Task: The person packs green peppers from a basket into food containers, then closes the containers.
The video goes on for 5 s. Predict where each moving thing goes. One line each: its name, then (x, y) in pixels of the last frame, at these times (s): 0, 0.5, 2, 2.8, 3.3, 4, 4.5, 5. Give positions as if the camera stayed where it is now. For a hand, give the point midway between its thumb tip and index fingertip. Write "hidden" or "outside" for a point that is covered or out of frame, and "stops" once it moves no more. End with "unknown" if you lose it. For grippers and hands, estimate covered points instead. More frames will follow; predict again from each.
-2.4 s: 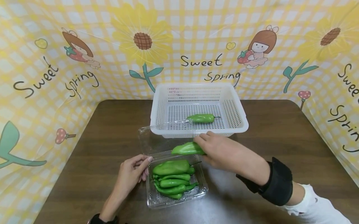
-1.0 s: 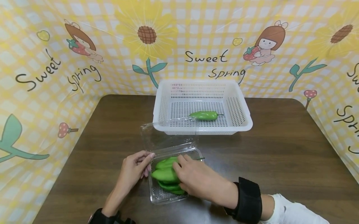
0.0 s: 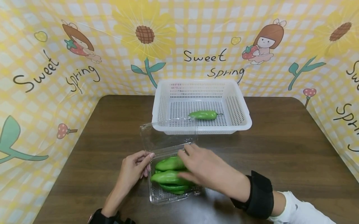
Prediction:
green pepper: (203, 115) (203, 115) (203, 115) (202, 116) (200, 116) (198, 114) (197, 109) (201, 106)
right hand: (174, 166) (186, 129) (201, 102) (202, 115) (201, 118) (200, 116) (197, 113) (201, 110)

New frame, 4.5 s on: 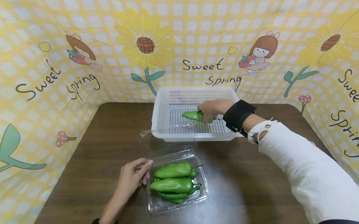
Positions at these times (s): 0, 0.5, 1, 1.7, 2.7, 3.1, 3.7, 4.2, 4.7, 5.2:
green pepper: (196, 116) (200, 112) (208, 107) (213, 125) (188, 163) (179, 179) (172, 194) (170, 197) stops
right hand: (196, 120) (200, 116) (208, 112) (213, 130) (191, 164) (185, 178) (178, 192) (175, 196) stops

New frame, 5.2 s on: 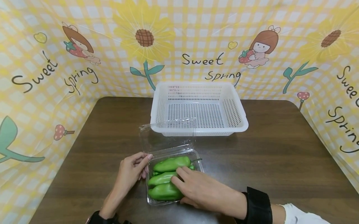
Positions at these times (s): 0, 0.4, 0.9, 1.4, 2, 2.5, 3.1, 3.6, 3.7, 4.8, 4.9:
green pepper: (163, 179) (163, 179) (163, 179) (163, 179) (163, 179) (163, 179) (163, 179) (163, 179) (163, 179) (163, 179) (175, 176)
green pepper: (168, 192) (169, 192) (172, 191) (172, 191) (172, 191) (172, 191) (172, 191) (172, 191) (172, 191) (172, 191) (175, 188)
right hand: (171, 192) (169, 192) (183, 137) (186, 121) (189, 127) (193, 136) (196, 148) (199, 161) (199, 166) (203, 181) (202, 185)

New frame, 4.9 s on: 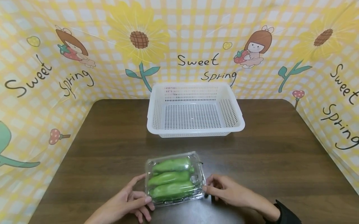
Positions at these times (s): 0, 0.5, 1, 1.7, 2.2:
green pepper: (170, 177) (175, 175) (182, 172) (188, 173) (189, 173)
green pepper: (172, 190) (178, 187) (185, 184) (190, 184) (192, 185)
clear plastic clamshell container: (174, 179) (180, 177) (188, 174) (193, 175) (194, 175)
left hand: (143, 185) (148, 182) (157, 180) (162, 178) (164, 178)
right hand: (199, 186) (201, 191) (208, 191) (213, 193) (215, 193)

